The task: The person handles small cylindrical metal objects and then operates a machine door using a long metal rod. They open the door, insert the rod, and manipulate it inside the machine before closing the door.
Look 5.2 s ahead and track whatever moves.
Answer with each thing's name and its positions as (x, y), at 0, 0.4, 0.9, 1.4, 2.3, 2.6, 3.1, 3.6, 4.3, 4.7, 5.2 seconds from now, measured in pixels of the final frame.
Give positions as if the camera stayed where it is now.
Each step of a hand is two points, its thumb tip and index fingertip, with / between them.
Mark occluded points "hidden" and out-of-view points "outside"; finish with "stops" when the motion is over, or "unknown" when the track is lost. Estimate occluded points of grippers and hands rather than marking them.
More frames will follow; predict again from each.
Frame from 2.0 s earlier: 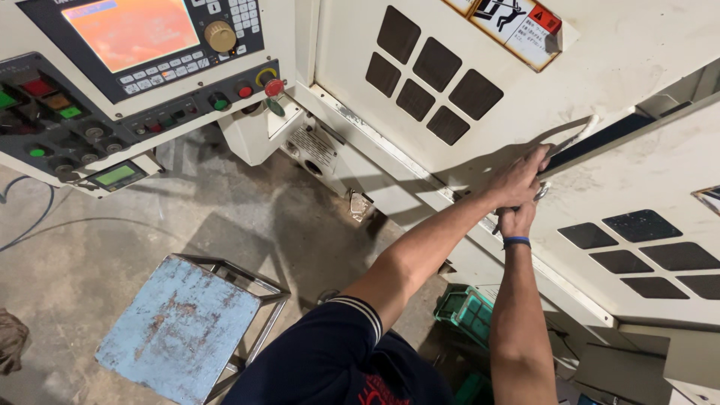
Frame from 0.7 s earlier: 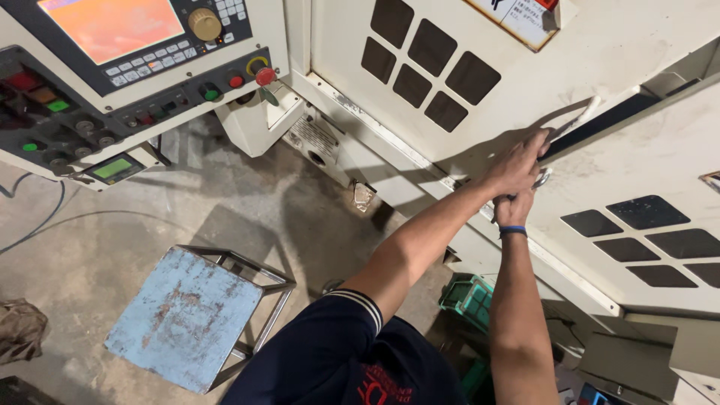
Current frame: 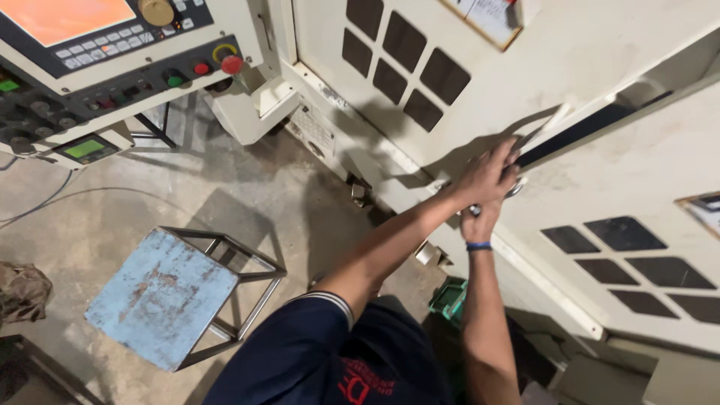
cream sliding machine door with long white handle: (456, 47) (440, 46) (448, 60) (448, 64) (450, 66) (450, 69) (450, 65) (444, 57) (444, 65) (420, 45) (441, 58)
small metal cylinder: (475, 210) (461, 215) (451, 212) (450, 208) (447, 208) (446, 208) (449, 209) (447, 209) hidden hidden hidden
left hand: (519, 165)/(518, 130) (503, 161)/(500, 134) (494, 158)/(496, 130) (490, 160)/(495, 134) (493, 159)/(495, 134) (495, 160)/(500, 137) (496, 159)/(498, 130) (495, 162)/(497, 127) (497, 178)/(495, 144) (486, 199)/(493, 179) (489, 206)/(504, 180)
right hand: (463, 198)/(478, 175) (450, 207)/(452, 200) (445, 207)/(443, 199) (438, 199)/(438, 183) (436, 197)/(441, 182) (436, 196)/(438, 185) (439, 199)/(442, 185) (438, 201)/(438, 185) (436, 201)/(454, 176) (438, 206)/(465, 192) (441, 210)/(463, 207)

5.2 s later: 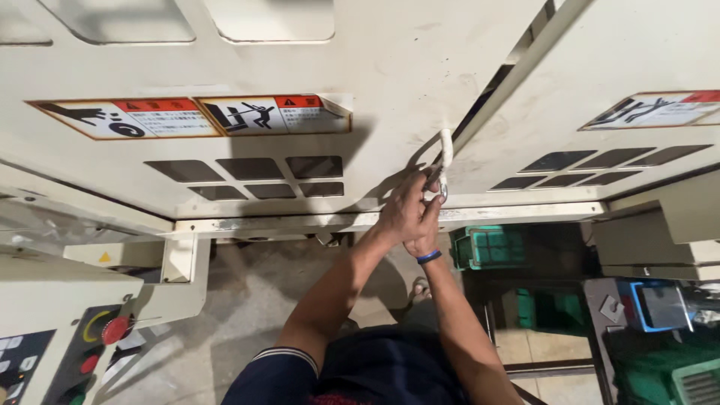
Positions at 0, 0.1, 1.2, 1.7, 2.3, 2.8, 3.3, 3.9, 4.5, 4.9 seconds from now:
cream sliding machine door with long white handle: (292, 118) (290, 116) (280, 124) (282, 122) (282, 122) (283, 120) (280, 121) (284, 135) (297, 175) (298, 184)
left hand: (441, 199)/(434, 170) (440, 199)/(433, 169) (436, 194)/(416, 160) (434, 193)/(417, 161) (435, 192)/(416, 160) (433, 192)/(415, 160) (428, 192)/(408, 160) stops
right hand: (404, 217)/(418, 197) (402, 220)/(410, 199) (401, 226)/(401, 197) (403, 228)/(398, 207) (403, 226)/(399, 205) (401, 227)/(396, 207) (402, 225)/(394, 200) (403, 224)/(396, 192) (408, 227)/(398, 194) (409, 229)/(397, 203)

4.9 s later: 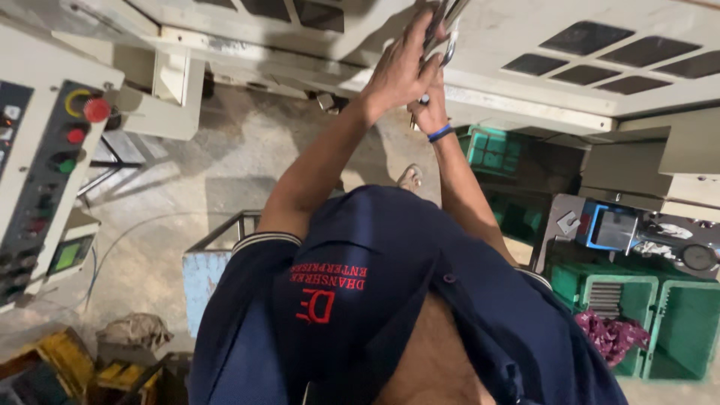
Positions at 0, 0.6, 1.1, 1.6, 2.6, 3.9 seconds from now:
cream sliding machine door with long white handle: (298, 11) outside outside outside outside outside
small metal cylinder: (422, 104) (419, 104) (419, 110) (424, 117) (423, 107) (407, 96)
left hand: (439, 59)/(428, 6) (433, 54)/(430, 6) (433, 57)/(432, 13) (423, 75)/(425, 26) (429, 69)/(423, 19) (422, 49)/outside
right hand: (408, 102)/(404, 68) (409, 99)/(400, 69) (410, 109)/(401, 95) (420, 116)/(407, 105) (405, 100)/(401, 80) (391, 91)/(389, 84)

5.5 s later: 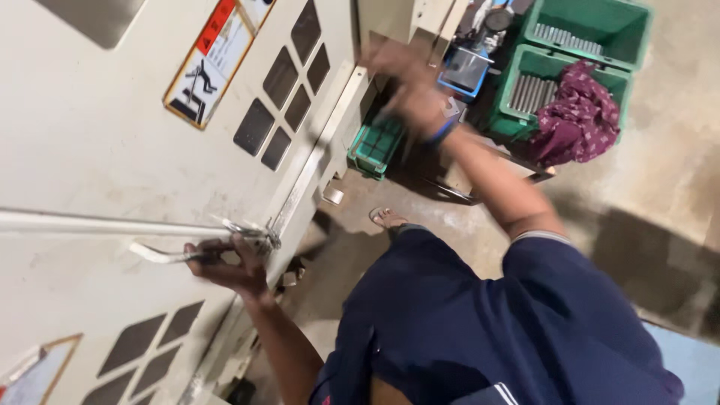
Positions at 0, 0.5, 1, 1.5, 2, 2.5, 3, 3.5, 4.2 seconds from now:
cream sliding machine door with long white handle: (90, 321) (112, 279) (114, 272) (118, 279) (117, 281) (122, 275) (109, 301) (117, 314) (119, 313)
small metal cylinder: (385, 113) hidden hidden hidden hidden (425, 217) (275, 232) hidden hidden
left hand: (237, 237)/(188, 249) (234, 232)/(183, 243) (231, 234)/(184, 244) (231, 236)/(186, 248) (233, 235)/(184, 247) (234, 233)/(184, 246) (235, 238)/(187, 249) (232, 241)/(193, 252) (228, 234)/(202, 239)
right hand: (398, 88)/(385, 62) (524, 17)/outside (424, 184)/(422, 179) (448, 263)/(446, 255) (437, 235)/(433, 222) (415, 223)/(414, 210) (269, 244)/(261, 225) (235, 246)/(234, 242) (233, 227)/(225, 239)

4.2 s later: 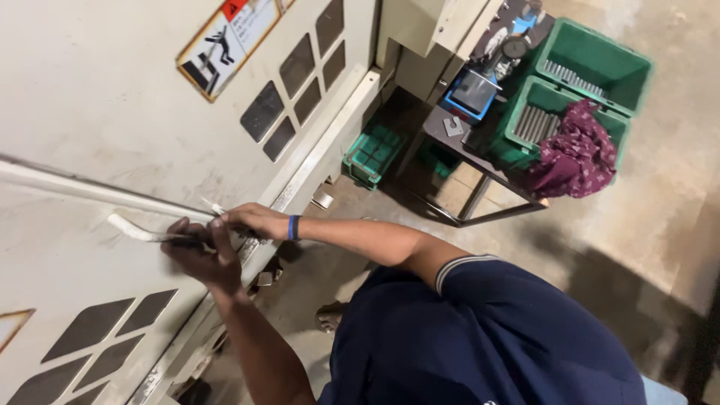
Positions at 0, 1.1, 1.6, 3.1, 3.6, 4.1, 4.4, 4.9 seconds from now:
cream sliding machine door with long white handle: (79, 292) (27, 317) (59, 327) (89, 334) (94, 335) (86, 338) (71, 366) (67, 404)
left hand: (213, 222)/(184, 223) (229, 213)/(205, 210) (237, 198)/(216, 194) (234, 196)/(212, 192) (235, 197)/(210, 192) (227, 208)/(204, 205) (210, 223)/(192, 223) (182, 249)/(166, 257)
right hand: (218, 216)/(207, 226) (244, 214)/(233, 211) (253, 192)/(251, 202) (258, 185)/(259, 194) (259, 187)/(261, 194) (260, 189)/(270, 195) (260, 188)/(269, 195) (261, 183)/(274, 188)

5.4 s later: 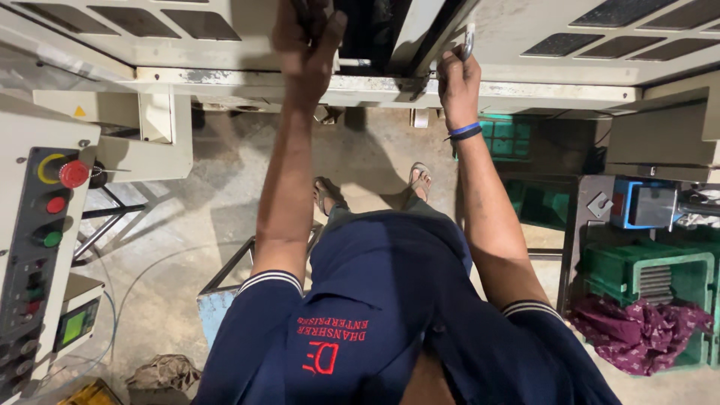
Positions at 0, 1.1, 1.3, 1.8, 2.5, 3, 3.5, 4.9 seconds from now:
cream sliding machine door with long white handle: (158, 16) (233, 2) outside outside (196, 26) (210, 39) (213, 44) (227, 39)
left hand: (342, 13)/(325, 8) (297, 16)/(272, 0) (322, 19)/(302, 8) (374, 21)/(356, 14) (381, 23)/(364, 16) (383, 23)/(362, 34) (384, 26)/(363, 30) (380, 29)/(364, 16)
right hand: (450, 53)/(448, 68) (408, 60)/(410, 53) (422, 66)/(419, 61) (447, 58)/(445, 74) (450, 59)/(451, 72) (452, 58)/(455, 72) (453, 61)/(454, 74) (446, 71)/(450, 78)

